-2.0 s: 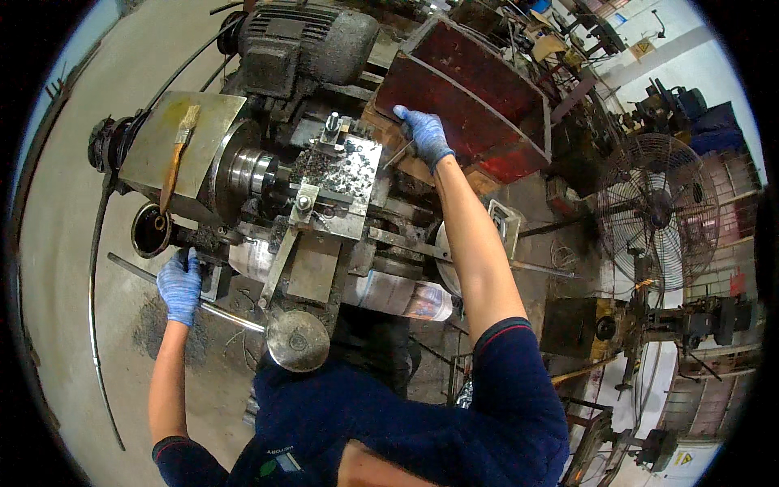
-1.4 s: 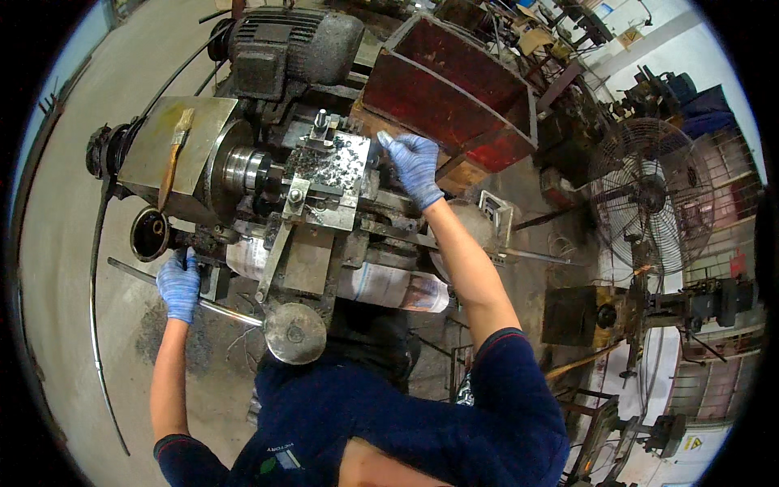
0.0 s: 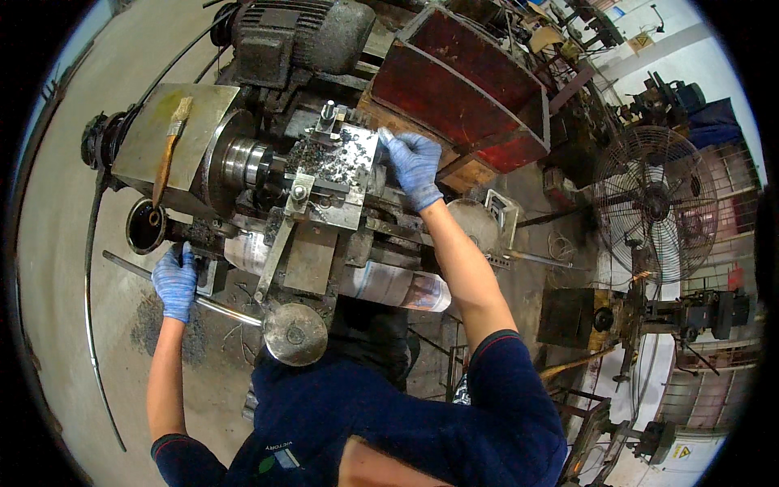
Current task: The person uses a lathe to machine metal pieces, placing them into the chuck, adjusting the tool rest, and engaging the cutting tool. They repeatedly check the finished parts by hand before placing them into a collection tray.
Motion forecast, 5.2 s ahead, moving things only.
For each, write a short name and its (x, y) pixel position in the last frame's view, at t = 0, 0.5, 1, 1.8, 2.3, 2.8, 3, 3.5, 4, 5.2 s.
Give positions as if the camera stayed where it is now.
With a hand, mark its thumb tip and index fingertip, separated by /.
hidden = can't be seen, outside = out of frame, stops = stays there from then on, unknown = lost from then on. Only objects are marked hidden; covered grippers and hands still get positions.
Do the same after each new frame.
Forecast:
thin metal hex key: (382, 156) (396, 146) (393, 144) (368, 179) (362, 186) (364, 174) (373, 162) (389, 131) (500, 192) hidden
right hand: (383, 133)/(387, 148) (398, 97)/(402, 117) (393, 121)/(397, 137) (364, 181)/(375, 186) (359, 187)/(369, 189) (363, 171)/(375, 181) (370, 155)/(379, 171) (384, 111)/(382, 125) (504, 171)/(494, 183) (521, 237)/(534, 241)

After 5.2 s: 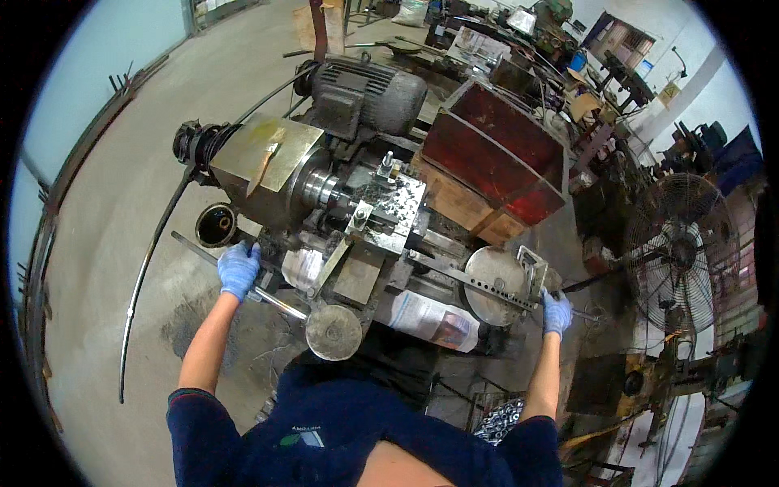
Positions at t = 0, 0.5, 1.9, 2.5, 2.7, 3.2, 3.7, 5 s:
steel feed lever on large disc: (570, 310) (554, 291) (564, 293) stops
long curved clamping lever: (140, 280) (140, 280) (170, 274) (220, 290) stops
small shiny metal fitting: (346, 197) (346, 197) (345, 196) (345, 282) (368, 295) (394, 324) (400, 328) (408, 338)
metal gauge rod: hidden hidden hidden hidden hidden (504, 323) (512, 353) (429, 348)
left hand: (256, 246)/(248, 248) (169, 236)/(169, 234) (167, 299)/(171, 310) (348, 283)/(346, 288) (373, 292)/(371, 292) (401, 319)/(411, 317) (396, 316)/(414, 336) (412, 331)/(409, 344)
right hand: (546, 289)/(560, 294) (552, 276)/(550, 290) (323, 211)/(348, 198) (327, 320)/(346, 295) (380, 351)/(393, 327) (481, 337)/(496, 329) (503, 361)/(503, 359) (406, 383)/(420, 354)

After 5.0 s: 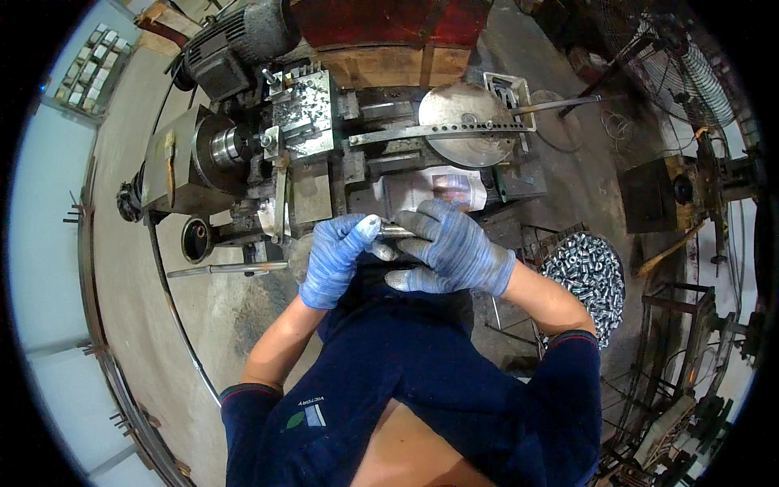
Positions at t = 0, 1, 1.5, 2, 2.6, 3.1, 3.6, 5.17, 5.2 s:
chrome feed lever with round hub: (234, 268) (234, 268) hidden hidden hidden hidden (251, 268) (228, 269) (228, 269)
small shiny metal fitting: (381, 229) (398, 231) outside hidden hidden hidden hidden hidden hidden
small shiny metal fitting: hidden hidden hidden hidden hidden hidden (572, 236) (269, 144) (267, 144)
metal gauge rod: (404, 230) (421, 234) (481, 225) (509, 181) hidden hidden hidden hidden hidden
left hand: (374, 221)/(384, 235) (401, 229)/(402, 225) outside (282, 88)/(289, 77) (244, 235)/(242, 232) (251, 228)/(250, 232) (261, 227)/(259, 230) (224, 311)/(227, 314) (226, 313)/(228, 317)
right hand: (399, 281)/(397, 241) (427, 250)/(413, 241) (499, 223)/(474, 232) (502, 185)/(514, 183) (560, 222)/(565, 223) (556, 238)/(569, 235) (573, 235)/(585, 236) (274, 161)/(279, 139) (272, 161)/(279, 138)

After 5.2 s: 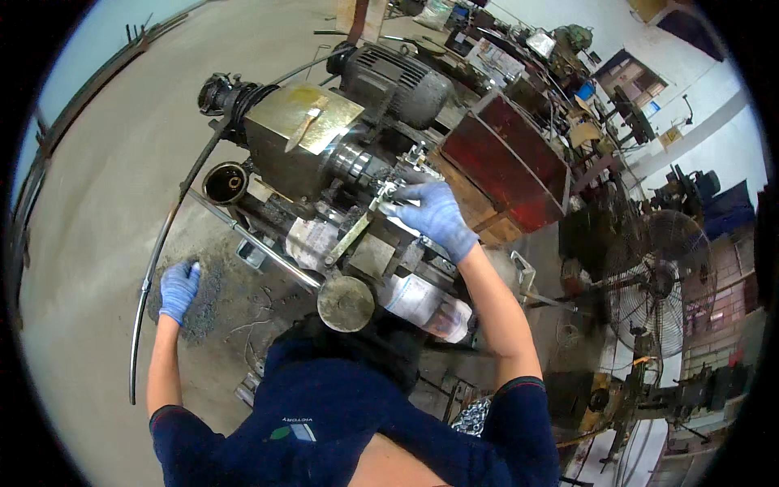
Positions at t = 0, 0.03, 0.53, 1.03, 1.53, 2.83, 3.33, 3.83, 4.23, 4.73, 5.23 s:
wooden-handled brush: (304, 127) (304, 127) (304, 127) (304, 127) (304, 127) (304, 127) (336, 161) (348, 197) (358, 192) (308, 134) (309, 130)
long curved clamping lever: (152, 268) (152, 268) (152, 268) (156, 240) (134, 225) stops
small shiny metal fitting: (388, 195) (383, 192) (356, 174) (348, 157) (353, 167) (371, 170) stops
left hand: (198, 265)/(195, 269) (197, 268)/(193, 272) (200, 305)/(187, 321) (149, 280)/(137, 267) (113, 259)/(113, 255) (266, 157)/(253, 122) (325, 180)/(328, 161) (340, 213)/(345, 196) (350, 207)/(354, 190) (304, 149)/(305, 131) (204, 168)/(208, 163)
right hand: (387, 211)/(396, 198) (382, 208)/(393, 197) (343, 189)/(364, 177) (345, 151)/(359, 161) (352, 159)/(358, 171) (408, 258)/(421, 257) (454, 336)/(456, 335) (453, 333)/(454, 334) (450, 332)/(451, 333) (459, 328)/(463, 328) (517, 314)/(519, 319)

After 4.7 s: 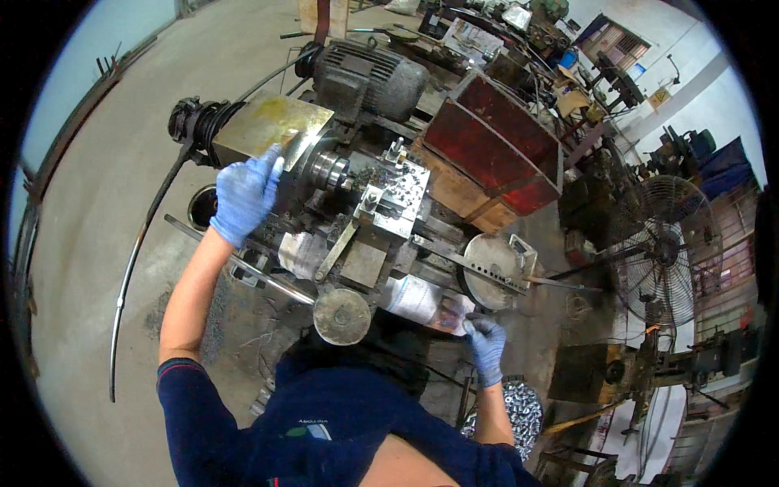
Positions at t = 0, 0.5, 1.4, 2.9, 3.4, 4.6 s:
steel feed lever on large disc: (566, 285) (566, 285) (552, 285) (524, 364) stops
left hand: (281, 168)/(279, 149) (186, 201)/(189, 193) (219, 265)/(215, 261) (206, 228)/(207, 229) stops
right hand: (465, 325)/(469, 324) (523, 305)/(525, 309) (540, 297)/(556, 280) (523, 412)/(538, 408) (524, 411)/(535, 414) (519, 415)/(531, 419)

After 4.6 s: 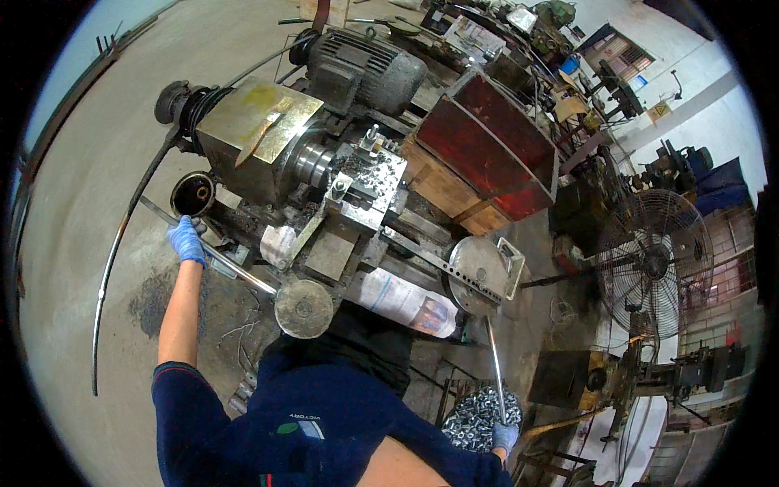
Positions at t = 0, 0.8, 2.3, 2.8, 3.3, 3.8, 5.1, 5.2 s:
steel feed lever on large disc: (497, 370) (495, 371) (494, 372) (493, 372) (491, 373) (490, 366) (540, 319) (540, 319)
left hand: (187, 214)/(189, 215) (188, 214)/(189, 215) (188, 215)/(189, 214) (188, 214)/(188, 214) (187, 213)/(187, 213) (186, 214)/(186, 213) (227, 250)/(221, 250) (232, 259)/(225, 256)
right hand: (494, 421)/(506, 426) (492, 424)/(507, 429) (489, 424)/(505, 423) (485, 426)/(500, 426) (485, 429)/(494, 435) (481, 410)/(493, 417) (470, 346)/(480, 348) (469, 343)/(479, 345)

